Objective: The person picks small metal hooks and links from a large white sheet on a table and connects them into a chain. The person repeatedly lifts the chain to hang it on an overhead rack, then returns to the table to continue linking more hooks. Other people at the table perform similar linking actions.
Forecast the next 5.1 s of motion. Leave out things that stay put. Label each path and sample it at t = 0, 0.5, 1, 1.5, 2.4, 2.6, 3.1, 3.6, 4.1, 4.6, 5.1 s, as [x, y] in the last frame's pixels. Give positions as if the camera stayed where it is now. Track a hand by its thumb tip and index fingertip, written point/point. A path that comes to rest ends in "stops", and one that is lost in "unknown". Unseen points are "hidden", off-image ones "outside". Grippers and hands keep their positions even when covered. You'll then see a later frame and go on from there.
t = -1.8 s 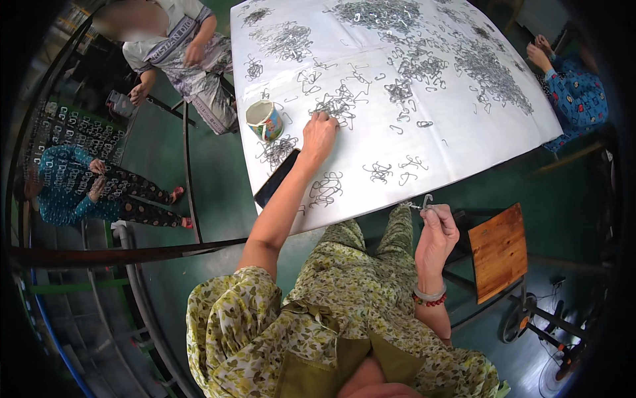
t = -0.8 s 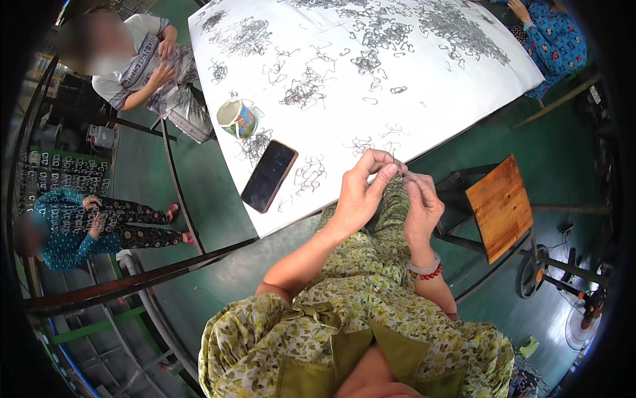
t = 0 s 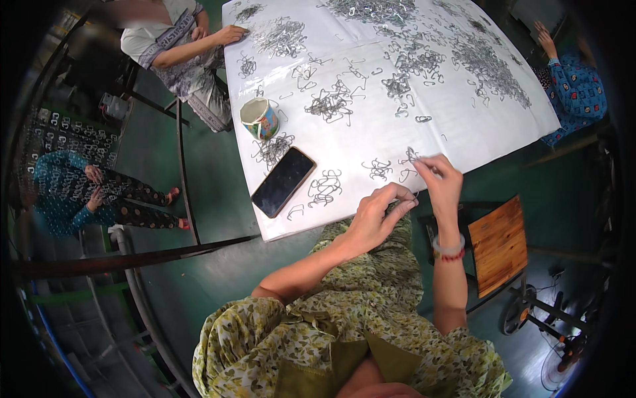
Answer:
chain of metal hooks: [413, 200] [425, 201] [432, 205] [437, 216] [441, 213] [444, 213] [440, 213] [438, 198] [435, 202] [433, 205] [430, 208]
small metal hook: [411, 154] [438, 193] [448, 199] [461, 207] [466, 204] [468, 206] [451, 207] hidden hidden hidden hidden
small metal hook: [423, 119] [423, 119] [423, 119] [423, 119] [423, 119] [423, 119] [423, 119] [423, 119] [428, 127] [434, 136] [439, 145]
left hand: [410, 205]/[407, 199] [400, 187]/[400, 169] [328, 120]/[327, 118] [256, 143]/[253, 142] [343, 120]/[341, 118] [346, 122]/[344, 118] [435, 205]/[434, 200] [430, 203]/[428, 199] [428, 212]/[424, 203] [427, 213]/[425, 206] [422, 212]/[422, 206]
right hand: [416, 164]/[418, 160] [434, 202]/[438, 200] [447, 208]/[449, 208] [460, 212]/[460, 207] [462, 214]/[465, 216] [464, 215]/[467, 216] [444, 214]/[446, 216] [446, 190]/[447, 182] [417, 120]/[423, 117] [431, 119]/[427, 109] [439, 149]/[438, 145]

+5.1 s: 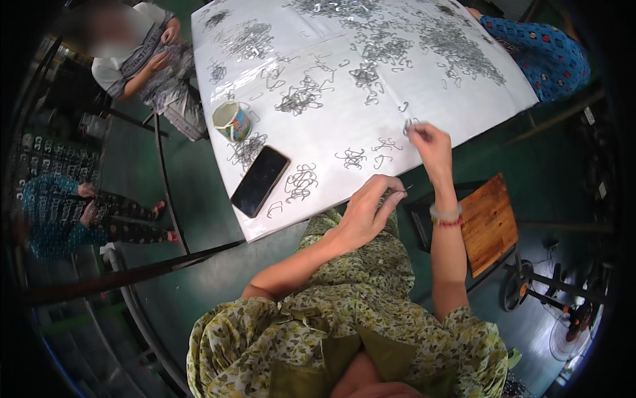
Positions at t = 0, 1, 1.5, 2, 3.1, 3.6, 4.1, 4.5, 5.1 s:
small metal hook: [409, 127] [423, 179] [421, 181] [408, 194] hidden hidden hidden hidden hidden
small metal hook: [403, 106] [403, 106] [403, 106] [403, 106] hidden [412, 173] [413, 174] [434, 178] [415, 179]
left hand: [398, 194]/[397, 188] [303, 109]/[304, 106] [345, 125]/[348, 128] [399, 188]/[399, 183] [389, 191]/[389, 186] [399, 192]/[397, 179] [304, 105]/[305, 103] [320, 91]/[318, 86] [412, 171]/[408, 166]
right hand: [410, 132]/[409, 128] [424, 187]/[436, 184] [422, 191]/[433, 184] [405, 204]/[419, 193] [407, 115]/[404, 115] [413, 184]/[418, 182] [413, 187]/[417, 184] [435, 187]/[437, 184] [413, 189]/[417, 188]

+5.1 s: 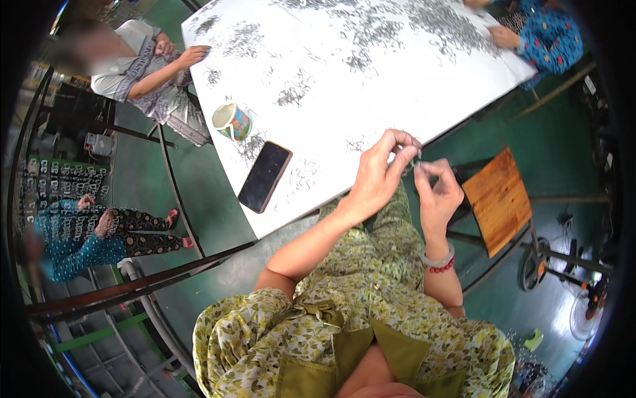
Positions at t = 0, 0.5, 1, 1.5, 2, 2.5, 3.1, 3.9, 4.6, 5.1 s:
chain of metal hooks: [411, 165] [408, 161] [406, 169] [407, 172] [397, 165] [416, 163] [419, 158] [410, 166] [410, 146] [403, 156]
left hand: [412, 150]/[408, 145] [402, 166]/[400, 162] [399, 174]/[397, 170] [401, 177]/[397, 168] [380, 144]/[377, 129] [318, 81]/[317, 81] [422, 144]/[419, 137] [406, 169]/[403, 163] [408, 156]/[404, 149] [332, 87]/[328, 83]
right hand: [416, 169]/[421, 167] [389, 101]/[386, 95] [377, 90]/[375, 88] [410, 132]/[408, 130] [419, 156]/[419, 156] [427, 156]/[427, 155] [425, 155]/[425, 152] [374, 76]/[380, 76] [423, 140]/[408, 110] [422, 143]/[426, 136]

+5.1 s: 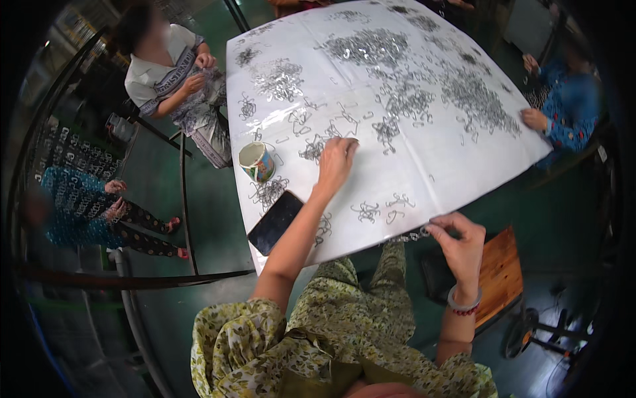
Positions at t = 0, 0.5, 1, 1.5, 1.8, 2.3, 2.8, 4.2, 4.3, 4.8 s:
chain of metal hooks: [409, 237] [416, 233] [432, 240] [507, 264] [509, 354] outside hidden hidden hidden hidden
left hand: [358, 152]/[356, 147] [348, 142]/[346, 138] [433, 235]/[432, 229] [498, 265]/[507, 256] [478, 238]/[482, 235] [425, 226]/[430, 222] [424, 225]/[428, 221] [417, 224]/[420, 220] [417, 225]/[418, 221] [408, 255]/[407, 249]
right hand: [430, 227]/[434, 222] [435, 224]/[437, 217] [440, 238]/[441, 230] [490, 269]/[497, 264] [544, 340]/[552, 334] unknown

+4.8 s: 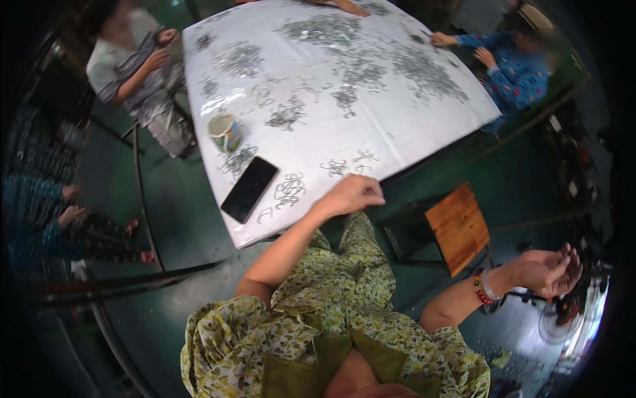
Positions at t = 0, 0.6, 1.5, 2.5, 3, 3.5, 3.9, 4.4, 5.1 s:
chain of metal hooks: hidden hidden hidden [359, 162] [343, 156] [336, 152] [360, 154] [378, 150] [373, 149]
small metal hook: hidden hidden [349, 111] [349, 111] [349, 111] [357, 124] [365, 140] [384, 137] [378, 143]
left hand: [381, 202]/[379, 198] [289, 118]/[290, 118] [278, 118]/[275, 114] [354, 155]/[352, 155] [337, 152]/[337, 150] [334, 152]/[332, 149] [356, 157]/[350, 153] [306, 102]/[303, 103] [371, 137]/[368, 135]
right hand: [570, 261]/[577, 263] [523, 181]/[525, 174] [351, 126]/[351, 123] [365, 167]/[365, 160] [365, 134]/[362, 127] [355, 125]/[355, 123] [369, 152]/[371, 150] [382, 151]/[384, 150] [372, 157]/[375, 156]

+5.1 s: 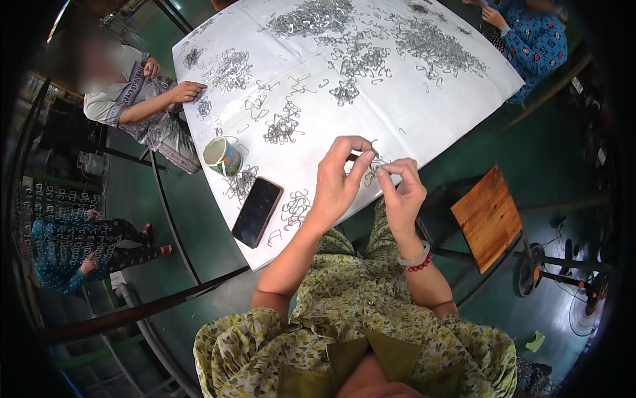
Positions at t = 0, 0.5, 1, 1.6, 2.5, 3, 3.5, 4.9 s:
chain of metal hooks: [376, 164] [350, 167] [357, 178] [364, 188] [384, 195] [401, 190] [411, 210] [401, 222]
left hand: [370, 153]/[367, 150] [342, 165]/[340, 162] [349, 178]/[348, 172] [358, 184]/[356, 180] [378, 200]/[376, 197] [394, 197]/[392, 182] [288, 110]/[288, 109] [393, 212]/[393, 208]
right hand: [377, 172]/[380, 171] [367, 103]/[363, 98] [371, 125]/[369, 119] [373, 112]/[371, 110] [389, 143]/[384, 137] [421, 187]/[420, 164] [424, 207]/[426, 201] [410, 220]/[413, 212]

